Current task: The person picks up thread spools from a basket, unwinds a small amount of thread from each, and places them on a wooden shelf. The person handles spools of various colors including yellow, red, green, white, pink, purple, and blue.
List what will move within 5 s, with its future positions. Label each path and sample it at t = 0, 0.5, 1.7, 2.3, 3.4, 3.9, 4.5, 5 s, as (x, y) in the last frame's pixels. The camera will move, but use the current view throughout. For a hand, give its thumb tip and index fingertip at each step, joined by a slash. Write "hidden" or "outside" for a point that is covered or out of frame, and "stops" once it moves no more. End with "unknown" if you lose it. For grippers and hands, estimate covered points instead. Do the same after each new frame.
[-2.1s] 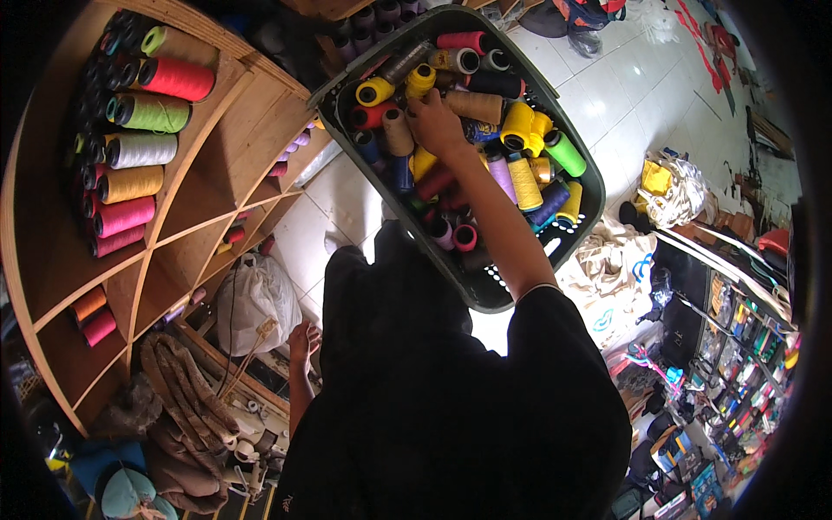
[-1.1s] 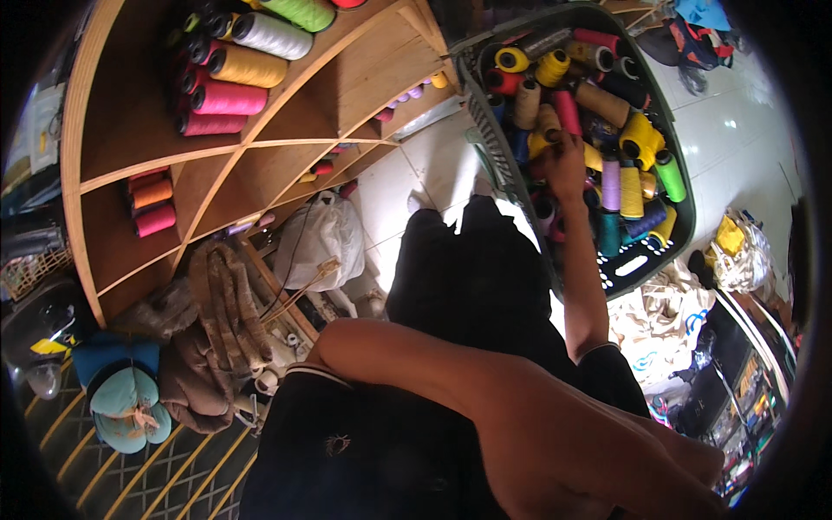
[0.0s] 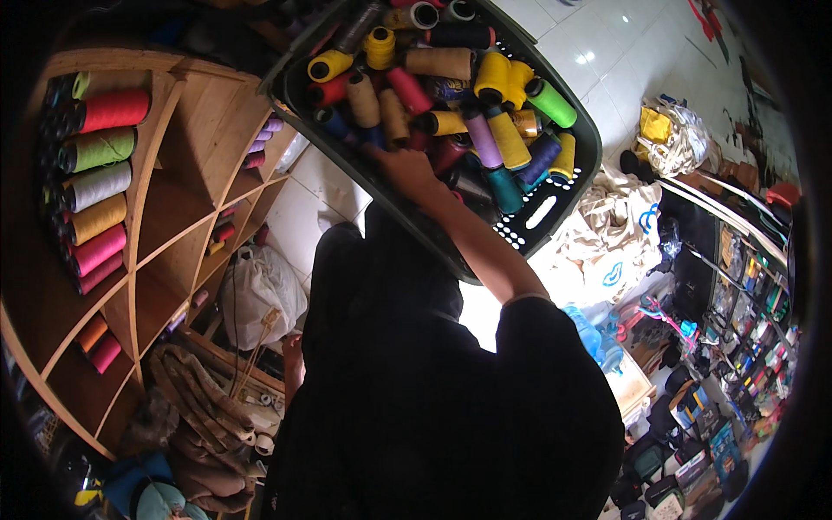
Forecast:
lavender thread spool: hidden hidden hidden hidden (397, 144) (185, 231) (141, 322) (135, 353)
left hand: (299, 338)/(303, 336) (304, 333)/(308, 332) (334, 319)/(337, 319) (309, 308)/(314, 308) (284, 230)/(275, 206) (204, 285)/(176, 251) (165, 351)/(156, 334) (146, 378)/(149, 359)
right hand: (383, 169)/(370, 146) (389, 157)/(389, 146) (380, 129)/(382, 129) (396, 151)/(391, 144) (436, 149)/(450, 114) (231, 258)/(189, 261) (168, 334)/(154, 344) (158, 346)/(149, 347)

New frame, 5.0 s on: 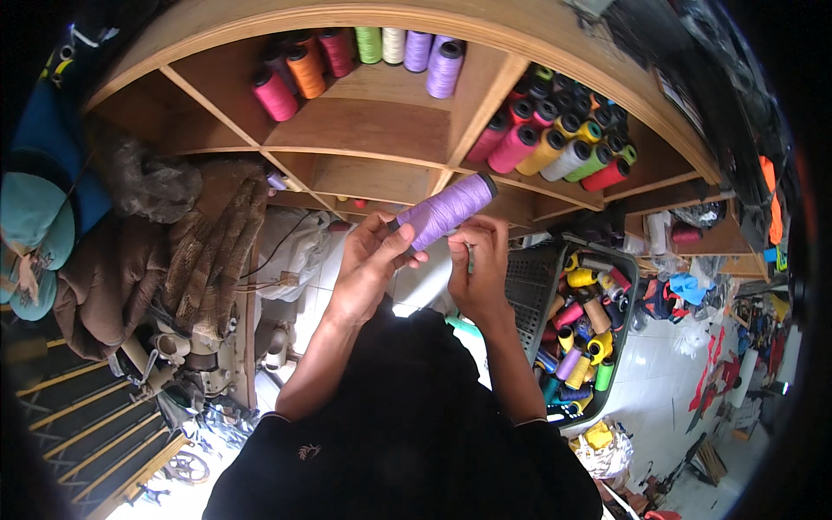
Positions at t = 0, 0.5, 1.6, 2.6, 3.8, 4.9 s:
lavender thread spool: (442, 211) (385, 177) (433, 60) (423, 148) (417, 60) (413, 60)
left hand: (407, 227)/(410, 220) (393, 233)/(387, 188) (442, 110)/(432, 88) (427, 185)/(414, 157) (416, 86)/(407, 61) (387, 219)/(429, 213)
right hand: (449, 240)/(454, 233) (387, 214)/(406, 182) (390, 116)/(446, 113) (399, 207)/(459, 176) (383, 87)/(425, 79) (431, 240)/(430, 216)

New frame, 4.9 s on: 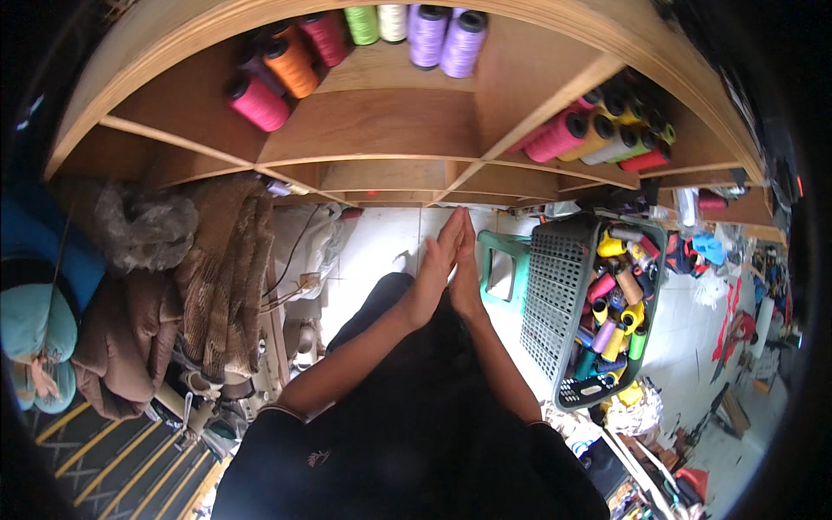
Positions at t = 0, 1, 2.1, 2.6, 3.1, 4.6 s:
blue thread spool with green core: (585, 337) (588, 337) (603, 258) (603, 258) hidden (572, 247)
mauve thread spool: hidden hidden hidden (594, 333) (614, 262) (614, 262)
left hand: (426, 236)/(465, 213) (345, 296)/(334, 289) (381, 316)/(373, 316) (396, 296)/(385, 292) (390, 312)/(383, 308) (611, 289)/(607, 259)
right hand: (471, 245)/(461, 210) (573, 341)/(581, 346) (564, 328)/(567, 323) (578, 333)/(582, 330) (593, 284)/(599, 281) (613, 304)/(615, 285)

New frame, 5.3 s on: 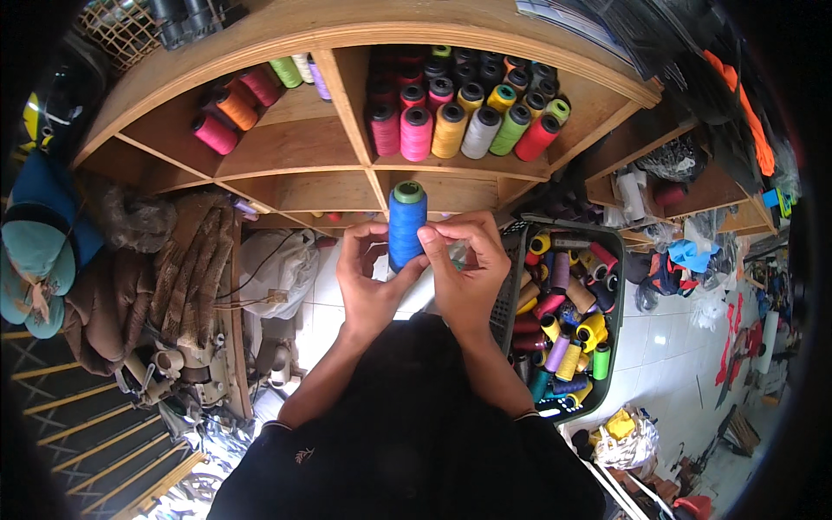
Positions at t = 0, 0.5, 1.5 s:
blue thread spool with green core: (407, 226) (400, 229) (377, 233)
left hand: (424, 259)/(389, 228) (388, 247)/(366, 221) (330, 254)/(326, 222)
right hand: (421, 235)/(432, 226) (386, 234)/(400, 232) (350, 240)/(357, 243)

